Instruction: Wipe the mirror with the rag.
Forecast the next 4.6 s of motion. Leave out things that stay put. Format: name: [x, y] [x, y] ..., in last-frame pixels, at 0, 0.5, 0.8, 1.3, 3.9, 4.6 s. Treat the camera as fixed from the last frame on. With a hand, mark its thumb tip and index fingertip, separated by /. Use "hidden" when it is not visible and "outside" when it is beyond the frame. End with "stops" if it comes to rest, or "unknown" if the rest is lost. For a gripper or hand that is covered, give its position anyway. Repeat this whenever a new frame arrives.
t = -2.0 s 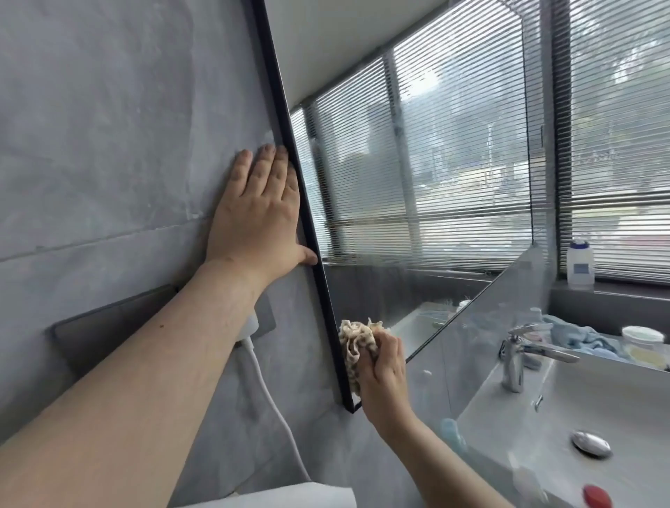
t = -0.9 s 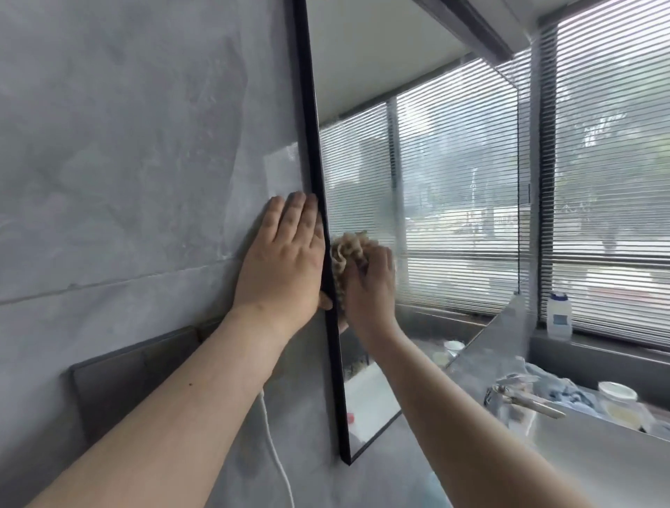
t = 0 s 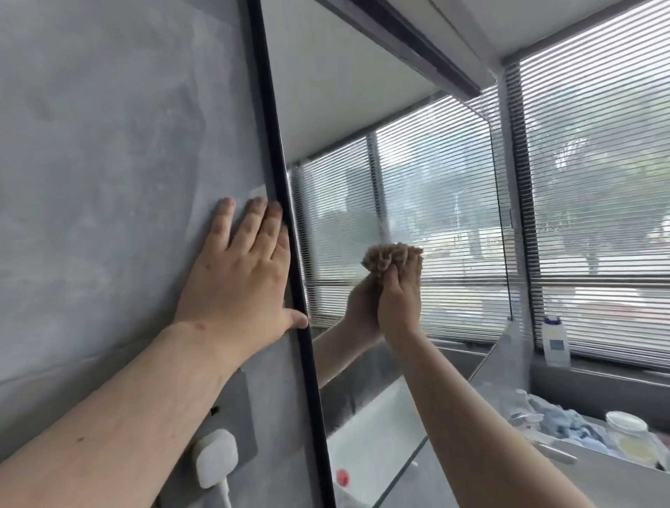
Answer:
beige checkered rag: [392, 258] [368, 240] [321, 180] [428, 368] [436, 245] [443, 374]
left hand: [321, 313]/[283, 205] [320, 305]/[285, 204] [319, 304]/[286, 205] [321, 311]/[287, 209] [309, 333]/[263, 229] [308, 337]/[263, 230]
right hand: [390, 267]/[405, 252] [368, 242]/[377, 225] [328, 184]/[342, 154] [422, 367]/[419, 358] [433, 244]/[429, 245] [443, 378]/[444, 374]

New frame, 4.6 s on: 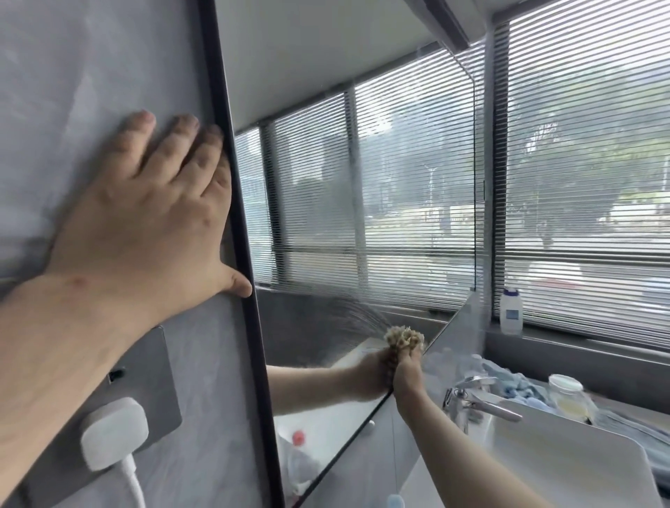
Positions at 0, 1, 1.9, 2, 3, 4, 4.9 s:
beige checkered rag: [405, 339] [415, 314] [387, 340] [382, 344] [294, 385] [305, 454] [292, 365]
left hand: [254, 291]/[198, 157] [260, 287]/[211, 150] [257, 289]/[202, 154] [257, 290]/[202, 155] [259, 290]/[207, 150] [263, 289]/[217, 149] [257, 283]/[219, 155]
right hand: [405, 343]/[407, 340] [411, 305]/[401, 310] unknown

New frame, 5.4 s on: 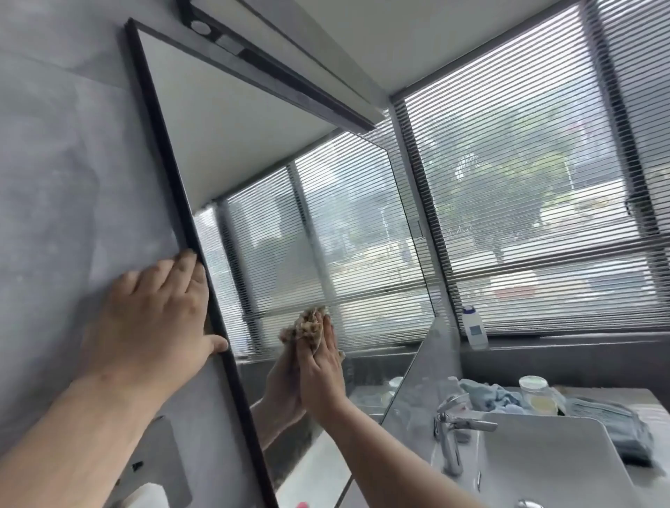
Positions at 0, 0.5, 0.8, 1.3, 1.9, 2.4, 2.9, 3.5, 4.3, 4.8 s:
beige checkered rag: [311, 327] [367, 314] [345, 288] [281, 297] [354, 262] [346, 247] [346, 243] [331, 218] [336, 195] [335, 163]
left hand: [214, 370]/[176, 284] [224, 323]/[166, 245] [222, 322]/[158, 245] [207, 331]/[159, 247] [199, 314]/[162, 244] [212, 295]/[163, 244] [204, 307]/[161, 242] [183, 254]/[110, 175] [204, 192]/[144, 97] unknown
right hand: [301, 335]/[318, 311] [357, 315]/[352, 312] [337, 290]/[343, 282] [280, 314]/[282, 275] [347, 261]/[351, 259] [340, 243]/[340, 240] [340, 237]/[337, 241] [328, 218]/[329, 213] [330, 198]/[328, 202] [329, 159]/[327, 166]

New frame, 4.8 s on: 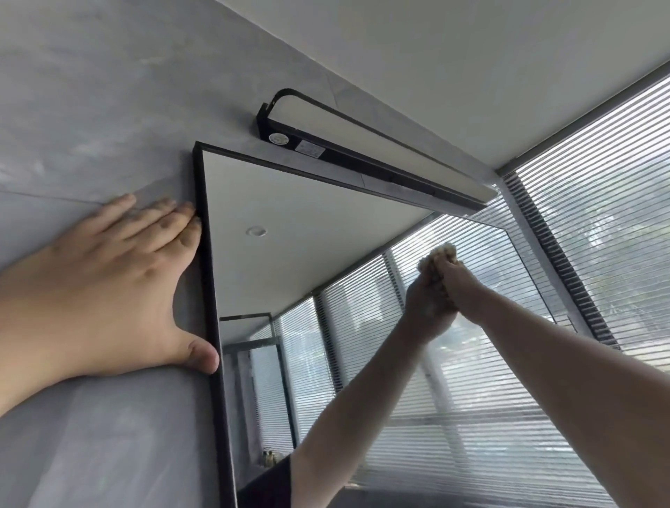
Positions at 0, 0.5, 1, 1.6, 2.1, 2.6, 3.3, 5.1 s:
beige checkered rag: [441, 258] [432, 222] [401, 214] [300, 274] [257, 360] [229, 333] [258, 285] [396, 351]
right hand: [432, 254]/[430, 262] [435, 210]/[426, 222] [394, 201]/[386, 217] [307, 295]/[299, 247] [274, 392]/[258, 320] [231, 372]/[226, 301] [248, 296]/[266, 248] [383, 357]/[395, 331]

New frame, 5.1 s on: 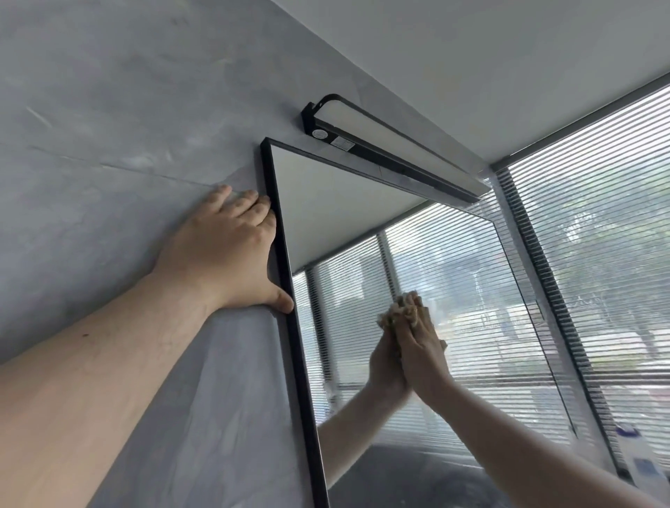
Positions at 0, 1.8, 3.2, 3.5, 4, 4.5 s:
beige checkered rag: [404, 312] [397, 396] [428, 455] outside outside outside
left hand: [304, 303]/[274, 202] [303, 316]/[278, 231] [325, 454]/[288, 315] [327, 451]/[288, 315] [333, 478]/[292, 342] [334, 488]/[291, 346]
right hand: [397, 315]/[402, 298] [387, 407]/[400, 380] [418, 460]/[427, 443] outside outside outside

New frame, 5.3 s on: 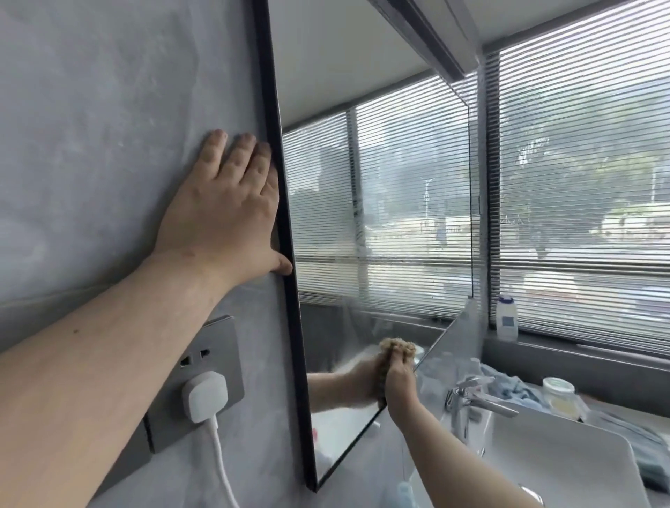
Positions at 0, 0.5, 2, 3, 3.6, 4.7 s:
beige checkered rag: [398, 350] [372, 331] [392, 282] [393, 220] [332, 180] [352, 164]
left hand: [304, 266]/[272, 152] [304, 268]/[270, 154] [304, 266]/[270, 154] [301, 266]/[269, 157] [246, 180]/[240, 132] [337, 112]/[305, 97]
right hand: [396, 348]/[391, 347] [377, 331]/[380, 311] [383, 280]/[384, 278] [385, 216]/[387, 220] [346, 176]/[343, 151] [345, 94]/[347, 89]

